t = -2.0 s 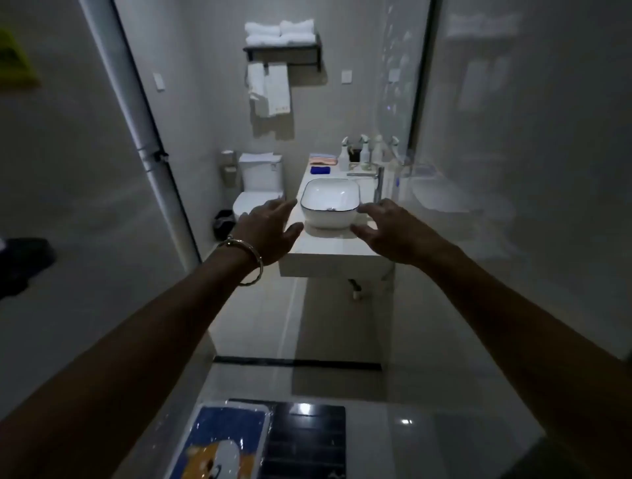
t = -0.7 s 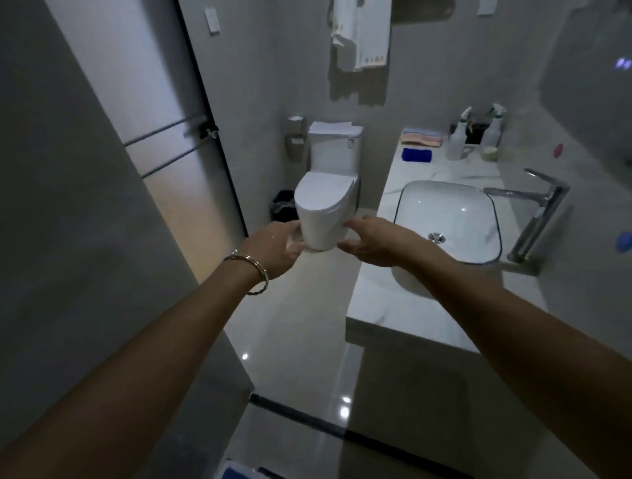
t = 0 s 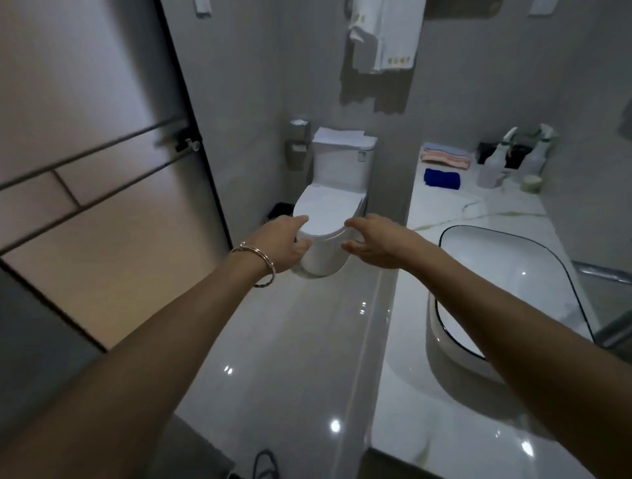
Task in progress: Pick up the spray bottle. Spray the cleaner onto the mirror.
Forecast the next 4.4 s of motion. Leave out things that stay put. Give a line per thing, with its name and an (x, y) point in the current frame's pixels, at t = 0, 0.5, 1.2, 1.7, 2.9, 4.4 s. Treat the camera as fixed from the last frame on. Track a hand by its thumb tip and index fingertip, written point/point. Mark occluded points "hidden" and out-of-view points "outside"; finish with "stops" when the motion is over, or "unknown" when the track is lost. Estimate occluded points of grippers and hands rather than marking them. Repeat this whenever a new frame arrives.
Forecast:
translucent white spray bottle with green nozzle: (494, 164) (494, 164) (494, 164) (494, 164) (494, 164) (525, 136)
left hand: (308, 236)/(304, 215) (317, 165)/(318, 152) (392, 120)/(396, 111) (429, 116)/(439, 110) (484, 145)/(493, 142) (525, 124)/(532, 125)
right hand: (340, 239)/(344, 217) (340, 170)/(348, 159) (402, 124)/(410, 118) (440, 127)/(453, 126) (486, 148)/(499, 151) (532, 92)/(557, 91)

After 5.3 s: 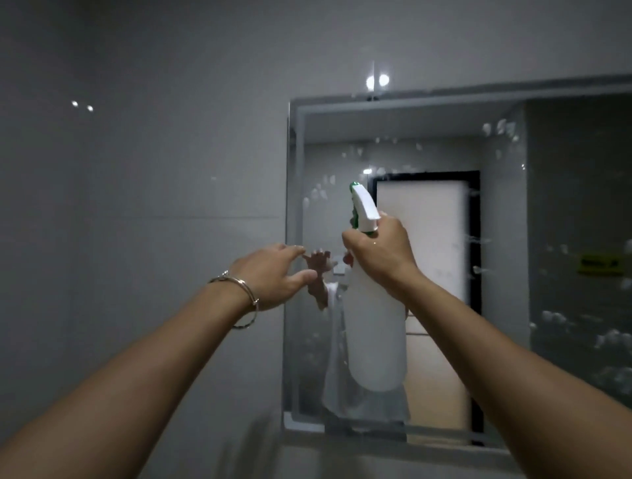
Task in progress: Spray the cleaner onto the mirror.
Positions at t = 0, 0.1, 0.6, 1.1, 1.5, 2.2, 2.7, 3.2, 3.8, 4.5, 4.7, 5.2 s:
translucent white spray bottle with green nozzle: (374, 308) (374, 287) (372, 290) (414, 294) (481, 296) outside outside outside outside outside outside outside
left hand: (316, 271)/(306, 244) (307, 244)/(298, 223) (300, 223)/(292, 203) (327, 231)/(317, 232) (386, 232)/(373, 238) (602, 223)/(552, 227) outside/(588, 223) outside outside outside outside outside
right hand: (345, 234)/(348, 233) (340, 212)/(344, 212) (338, 211)/(346, 213) (374, 215)/(382, 214) (446, 212)/(453, 217) outside outside outside outside outside outside outside

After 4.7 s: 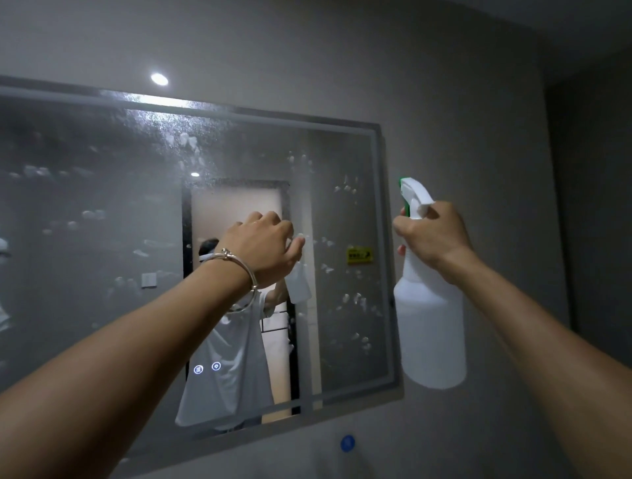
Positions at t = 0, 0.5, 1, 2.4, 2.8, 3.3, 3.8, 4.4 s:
translucent white spray bottle with green nozzle: (429, 299) (386, 339) (288, 357) outside outside outside outside outside
left hand: (303, 232)/(288, 233) (261, 256)/(249, 256) (168, 268)/(161, 265) outside outside outside outside (98, 355)/(103, 349)
right hand: (398, 223)/(399, 224) (360, 258)/(366, 258) (258, 271)/(256, 273) outside outside outside outside/(8, 394) (140, 388)/(155, 385)

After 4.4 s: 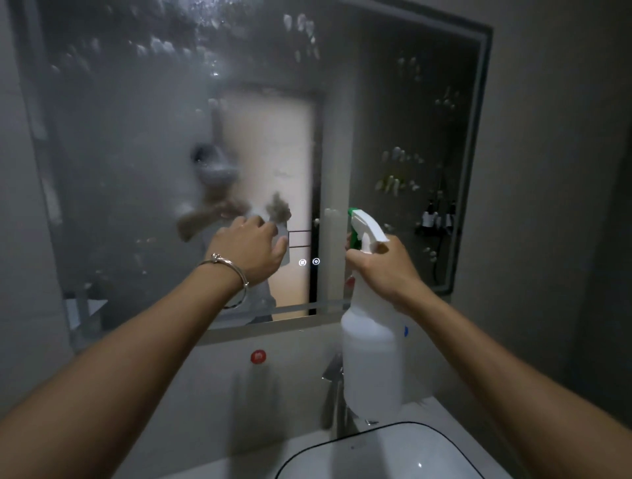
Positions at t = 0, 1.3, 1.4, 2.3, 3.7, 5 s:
translucent white spray bottle with green nozzle: (372, 331) (591, 311) (591, 303) (604, 387) (544, 401) (415, 424)
left hand: (286, 233)/(274, 231) (500, 230)/(468, 226) (514, 221)/(479, 217) (509, 295)/(479, 290) (460, 312)/(431, 305) (313, 325)/(289, 314)
right hand: (347, 257)/(346, 259) (570, 240)/(560, 233) (576, 234)/(566, 232) (563, 321)/(554, 317) (503, 326)/(500, 326) (375, 340)/(370, 338)

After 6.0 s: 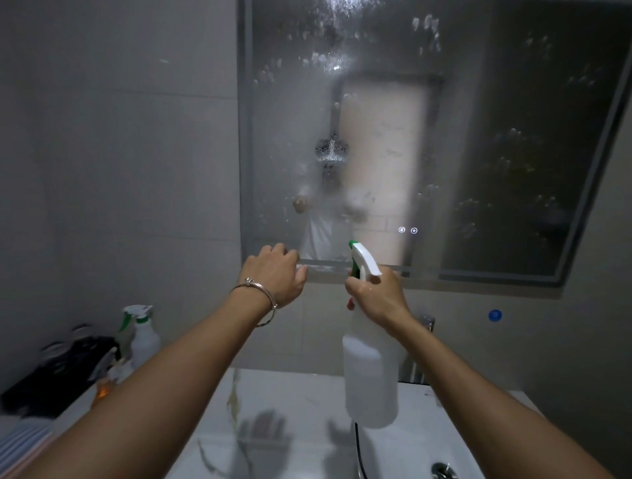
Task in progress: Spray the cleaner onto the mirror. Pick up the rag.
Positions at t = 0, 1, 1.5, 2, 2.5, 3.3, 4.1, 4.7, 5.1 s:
translucent white spray bottle with green nozzle: (370, 351) (318, 377) (373, 377) (490, 383) (594, 362) (410, 285) (268, 382) (139, 394) (124, 400)
left hand: (304, 262)/(292, 259) (253, 275)/(244, 270) (279, 282)/(270, 277) (401, 279)/(389, 271) (507, 264)/(491, 256) (356, 239)/(342, 237) (241, 354)/(239, 340) outside/(73, 468) outside
right hand: (350, 284)/(351, 287) (286, 314)/(286, 319) (350, 313)/(353, 320) (471, 312)/(472, 320) (574, 292)/(572, 296) (399, 230)/(389, 227) (246, 344)/(250, 343) (121, 364)/(135, 354) (101, 378)/(124, 363)

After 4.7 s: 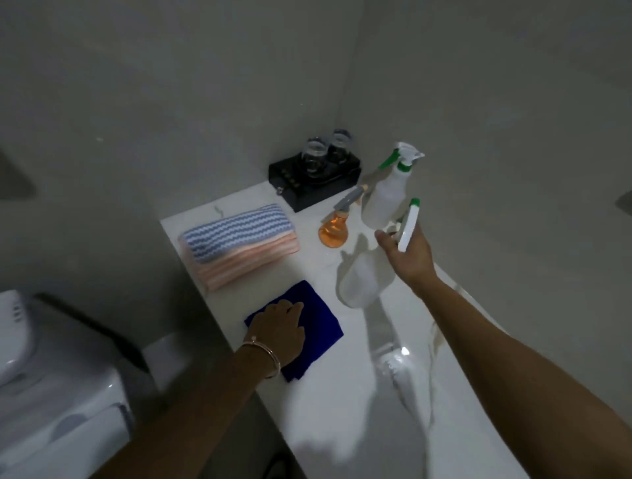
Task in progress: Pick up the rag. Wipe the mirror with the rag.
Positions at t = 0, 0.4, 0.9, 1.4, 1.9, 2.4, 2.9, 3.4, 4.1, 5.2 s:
translucent white spray bottle with green nozzle: (373, 269) (356, 258) (358, 258) (358, 258) (358, 258) (358, 258) (358, 258) (358, 258) (358, 258) hidden
dark blue rag: (304, 326) (304, 326) (304, 326) (302, 329) (400, 339) (537, 432) outside (616, 464) (597, 367) outside
left hand: (302, 322)/(300, 295) (283, 334)/(281, 310) (279, 326)/(275, 301) (282, 327)/(274, 333) (414, 337)/(406, 333) (576, 417)/(594, 425) outside outside (618, 317)/(610, 332) outside
right hand: (377, 230)/(393, 224) (351, 229)/(374, 220) (333, 409)/(328, 420) (358, 407)/(348, 411) (418, 338)/(413, 332) (618, 421)/(583, 407) (630, 441)/(624, 422) outside outside outside

